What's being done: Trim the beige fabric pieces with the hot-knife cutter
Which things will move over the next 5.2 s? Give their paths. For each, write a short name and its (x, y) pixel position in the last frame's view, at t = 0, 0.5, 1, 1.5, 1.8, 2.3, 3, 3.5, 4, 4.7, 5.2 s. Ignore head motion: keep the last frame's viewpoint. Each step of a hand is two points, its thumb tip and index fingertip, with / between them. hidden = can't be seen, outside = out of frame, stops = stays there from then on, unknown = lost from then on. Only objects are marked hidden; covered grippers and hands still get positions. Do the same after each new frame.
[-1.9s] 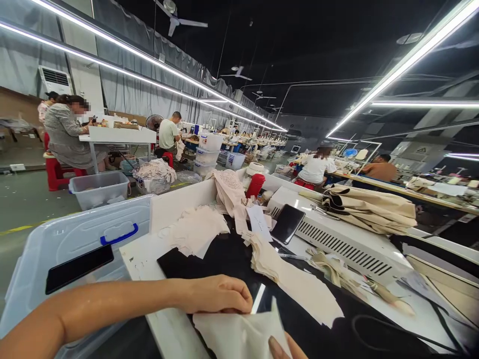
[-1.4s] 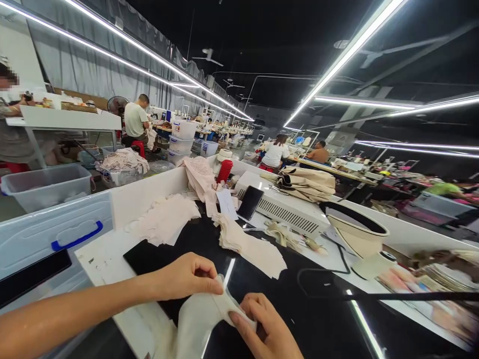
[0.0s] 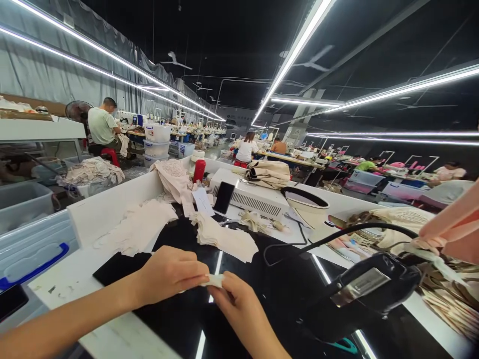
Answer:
beige fabric piece: (213, 281) (195, 289) (194, 290) (196, 288) (196, 287) (196, 290) (195, 289) (195, 287) stops
black hot-knife cutter: (359, 296) (359, 296) (359, 296) (346, 286) (339, 282) (319, 291) (311, 305) (302, 299) (301, 301) (293, 298) (295, 294)
left hand: (208, 280)/(204, 284) (216, 354)/(215, 313) (209, 350)/(216, 315) (212, 351)/(222, 322) (210, 351)/(221, 323) (211, 337)/(219, 323) (225, 342)/(223, 345) (226, 341)/(224, 345) (223, 329)/(225, 338) (218, 331)/(224, 346) (217, 331)/(224, 346)
right hand: (211, 290)/(208, 301) (244, 276)/(224, 262) (246, 297)/(222, 281) unknown

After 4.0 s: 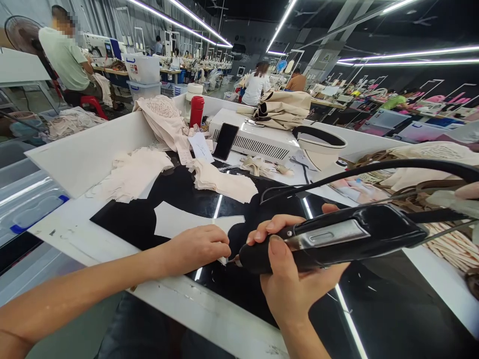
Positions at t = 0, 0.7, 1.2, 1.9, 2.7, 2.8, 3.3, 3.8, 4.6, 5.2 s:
beige fabric piece: (196, 223) (197, 224) (197, 223) (198, 224) (197, 223) (197, 223) (198, 230) (188, 242) (191, 249) (185, 243)
black hot-knife cutter: (331, 239) (334, 239) (343, 234) (333, 233) (333, 233) (330, 232) (323, 246) (352, 229) (360, 234) (343, 225)
left hand: (221, 252)/(224, 258) (217, 254)/(223, 263) (216, 254)/(222, 263) (217, 255)/(223, 262) (217, 255)/(223, 262) (217, 255)/(224, 262) (209, 256)/(221, 266) (232, 260)/(240, 258) (250, 352)/(244, 339) (232, 260)/(239, 255)
right hand: (268, 227)/(328, 207) (268, 226)/(325, 207) (271, 220)/(330, 202) (266, 219)/(322, 203) (267, 219)/(325, 201) (265, 220)/(322, 202) (270, 232)/(327, 207) (298, 214)/(344, 215) (304, 221)/(348, 224) (297, 213)/(336, 216)

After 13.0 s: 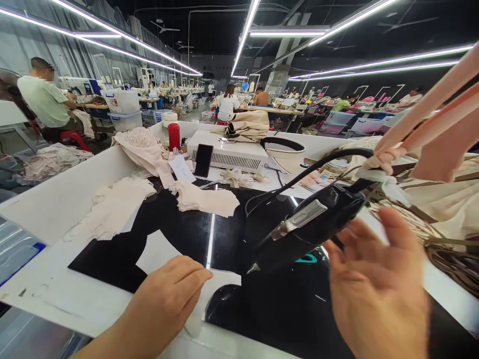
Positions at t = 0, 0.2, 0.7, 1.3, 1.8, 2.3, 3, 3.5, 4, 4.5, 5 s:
black hot-knife cutter: (307, 227) (313, 223) (312, 240) (306, 241) (305, 241) (306, 242) (287, 236) (284, 237) (298, 238) (301, 247) (298, 249)
left hand: (200, 278)/(214, 277) (207, 276)/(224, 280) (221, 277)/(234, 283) (217, 283)/(230, 286) (213, 283)/(226, 282) (212, 285)/(227, 288) (212, 287)/(227, 286) (212, 285)/(229, 285) (210, 288)/(227, 287) (209, 285)/(224, 291) (210, 287)/(225, 291)
right hand: (316, 250)/(358, 203) (286, 234)/(310, 201) (263, 236)/(292, 231) (261, 238)/(288, 230) (261, 238)/(287, 231) (261, 239)/(286, 232) (252, 232)/(274, 227) (249, 232)/(268, 229) (261, 233)/(284, 229) (261, 239)/(286, 224) (260, 242)/(286, 227)

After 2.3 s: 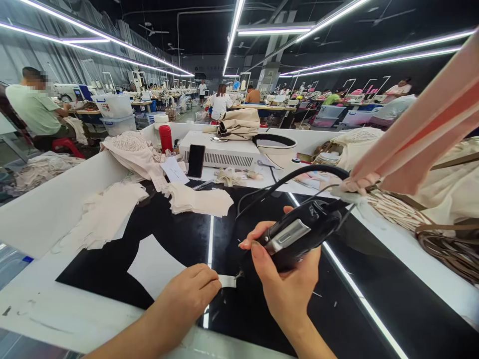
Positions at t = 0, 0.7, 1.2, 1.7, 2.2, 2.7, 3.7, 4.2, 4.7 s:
black hot-knife cutter: (294, 237) (276, 233) (273, 234) (287, 234) (290, 243) (287, 245) (293, 247) (302, 263) (301, 269)
left hand: (208, 287)/(222, 289) (208, 289)/(223, 287) (208, 287)/(224, 286) (206, 290)/(223, 288) (205, 287)/(220, 292) (206, 289)/(220, 292) (206, 288)/(220, 290) (188, 288)/(211, 275) (188, 288)/(209, 283)
right hand: (250, 237)/(274, 229) (242, 231)/(262, 224) (238, 231)/(256, 227) (250, 231)/(272, 225) (250, 238)/(274, 221) (249, 241)/(273, 224) (252, 242)/(278, 225) (254, 255)/(281, 255) (249, 260)/(283, 254)

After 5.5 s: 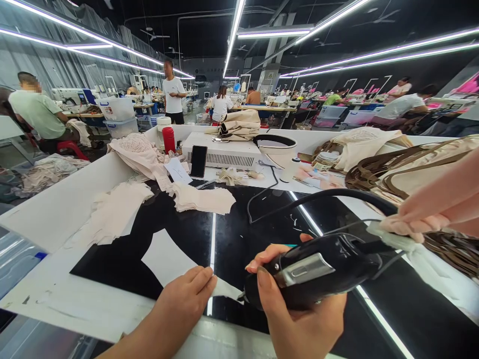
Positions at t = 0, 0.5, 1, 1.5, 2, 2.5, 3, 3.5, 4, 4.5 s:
beige fabric piece: (183, 274) (184, 275) (184, 277) (185, 281) (185, 281) (187, 280) stops
black hot-knife cutter: (311, 272) (312, 274) (311, 267) (290, 251) (275, 243) (278, 249) (284, 255) (272, 243) (268, 243) (264, 243)
left hand: (196, 284)/(215, 278) (211, 294)/(221, 282) (233, 338)/(229, 291) (240, 342)/(233, 295) (238, 345)/(232, 297) (226, 326)/(223, 292) (224, 335)/(220, 296) (224, 339)/(220, 296) stops
right hand: (255, 259)/(299, 240) (258, 259)/(300, 238) (257, 253)/(297, 231) (247, 245)/(271, 240) (239, 240)/(261, 229) (236, 244)/(261, 236) (238, 250)/(273, 228) (233, 238)/(263, 216) (228, 239)/(255, 216) (227, 240)/(250, 233)

